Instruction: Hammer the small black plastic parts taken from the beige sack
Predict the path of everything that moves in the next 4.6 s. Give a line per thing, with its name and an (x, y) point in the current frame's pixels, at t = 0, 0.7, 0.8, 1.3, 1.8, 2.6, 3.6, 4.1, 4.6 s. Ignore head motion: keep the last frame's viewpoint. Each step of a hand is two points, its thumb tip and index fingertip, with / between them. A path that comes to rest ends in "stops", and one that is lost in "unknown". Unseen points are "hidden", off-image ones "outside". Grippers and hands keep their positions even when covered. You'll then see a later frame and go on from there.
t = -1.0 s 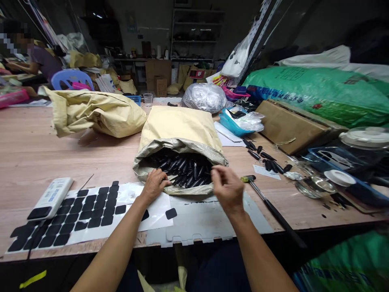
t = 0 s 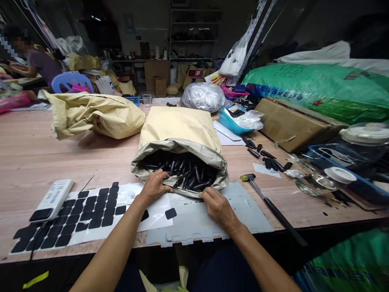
small hammer with black handle: (266, 200) (266, 200) (266, 200) (266, 203) (222, 240) (191, 230) (204, 209) (205, 209) (202, 212)
small black plastic part: hidden hidden (174, 179) (166, 190) (167, 203) (168, 205) (174, 232) hidden hidden
left hand: (172, 188)/(169, 180) (171, 193)/(176, 179) (175, 186)/(177, 177) (171, 192)/(170, 189) (169, 206)/(168, 201) (170, 208)/(170, 204) (173, 239)/(176, 231) unknown
right hand: (206, 196)/(200, 200) (221, 207)/(213, 201) (241, 202)/(234, 196) (258, 199)/(259, 198) (212, 230)/(212, 222) (188, 227)/(182, 208) (197, 203)/(193, 192) (200, 204)/(194, 194) (199, 210)/(192, 201)

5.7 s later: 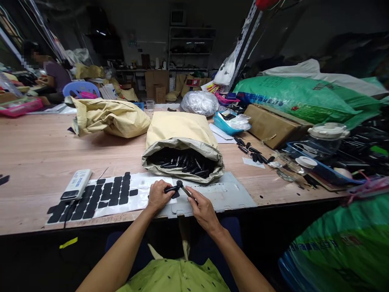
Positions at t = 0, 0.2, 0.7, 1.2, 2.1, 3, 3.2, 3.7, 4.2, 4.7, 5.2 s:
small hammer with black handle: (196, 200) (194, 203) (189, 206) (202, 192) (202, 193) (202, 193) (202, 193) (196, 206) (190, 204) (205, 196) (205, 195)
small black plastic part: hidden hidden hidden hidden (173, 169) (173, 189) (173, 190) (172, 191) (172, 191) (172, 191) (181, 216)
left hand: (172, 191)/(172, 188) (173, 191)/(173, 189) (173, 191)/(173, 188) (173, 192)/(173, 190) (172, 172)/(173, 171) (173, 190)/(173, 187) (174, 192)/(174, 189) (173, 193)/(173, 190) (173, 193)/(173, 190) (173, 193)/(173, 190) (180, 219)/(180, 213)
right hand: (191, 197)/(185, 185) (189, 199)/(184, 187) (184, 200)/(179, 189) (198, 189)/(192, 182) (197, 189)/(192, 182) (196, 189)/(194, 183) (197, 190)/(193, 184) (193, 201)/(188, 189) (187, 201)/(181, 190) (199, 191)/(195, 184) (199, 190)/(194, 183)

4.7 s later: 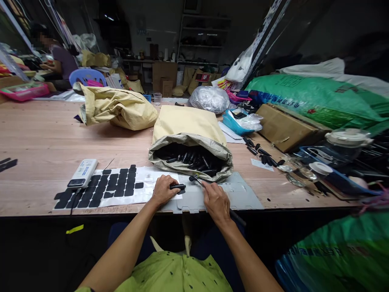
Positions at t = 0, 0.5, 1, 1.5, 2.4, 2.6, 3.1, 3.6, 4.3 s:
small hammer with black handle: (211, 194) (211, 193) (209, 191) (210, 191) (213, 193) (205, 196) (200, 198) (207, 194) (208, 192)
small black plastic part: (177, 187) (186, 212) hidden hidden hidden hidden hidden hidden hidden
small black plastic part: hidden hidden hidden hidden (181, 182) (180, 183) (180, 184) (181, 184) (180, 203)
left hand: (178, 189)/(178, 186) (185, 214)/(185, 209) (183, 213)/(186, 205) (171, 162)/(170, 160) (178, 185)/(179, 181) (179, 185)/(180, 182) (179, 186)/(180, 183) (179, 186)/(180, 183) (179, 207)/(180, 204)
right hand: (205, 188)/(201, 181) (205, 187)/(200, 180) (204, 187)/(201, 181) (204, 187)/(201, 181) (209, 187)/(205, 181) (204, 191)/(199, 184) (197, 193)/(192, 184) (202, 189)/(198, 181) (202, 187)/(200, 181)

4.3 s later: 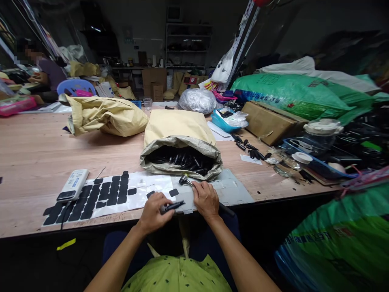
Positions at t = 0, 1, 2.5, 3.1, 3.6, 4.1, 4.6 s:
small hammer with black handle: (201, 192) (201, 191) (193, 198) (199, 193) stops
small black plastic part: hidden (159, 162) (173, 186) (172, 188) (176, 210) hidden hidden
left hand: (173, 210)/(174, 206) (159, 164)/(158, 162) (174, 188)/(174, 185) (173, 190)/(172, 188) (176, 214)/(175, 208) (175, 215)/(176, 211) (164, 163)/(163, 158)
right hand: (195, 188)/(193, 182) (195, 187)/(193, 182) (189, 192)/(185, 185) (191, 185)/(188, 180) (191, 186)/(190, 181) (190, 186)/(190, 183) (190, 186)/(190, 184)

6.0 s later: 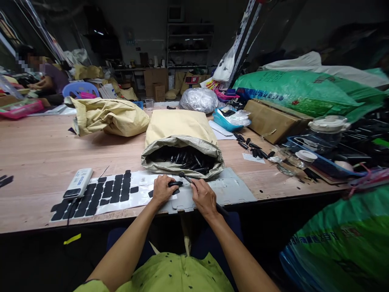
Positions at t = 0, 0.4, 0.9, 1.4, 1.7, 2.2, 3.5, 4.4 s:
small black plastic part: (176, 183) (177, 184) (175, 184) (176, 185) (176, 185) (178, 227) hidden hidden
left hand: (177, 185)/(176, 182) (177, 185)/(177, 181) (178, 185)/(178, 183) (177, 186)/(177, 183) (177, 186)/(177, 184) (177, 229)/(178, 225) (166, 159)/(164, 157) (176, 187)/(177, 183)

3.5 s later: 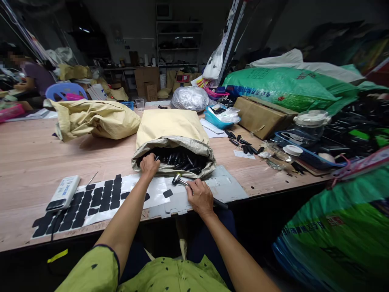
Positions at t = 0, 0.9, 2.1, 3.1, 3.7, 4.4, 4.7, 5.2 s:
small hammer with black handle: (195, 191) (193, 195) (195, 190) (195, 189) (195, 189) (197, 188) (193, 195) (192, 198)
left hand: (158, 161)/(156, 159) (169, 189)/(169, 185) (169, 193)/(170, 189) (173, 224)/(173, 220) (168, 154)/(165, 155) (172, 189)/(173, 185) stops

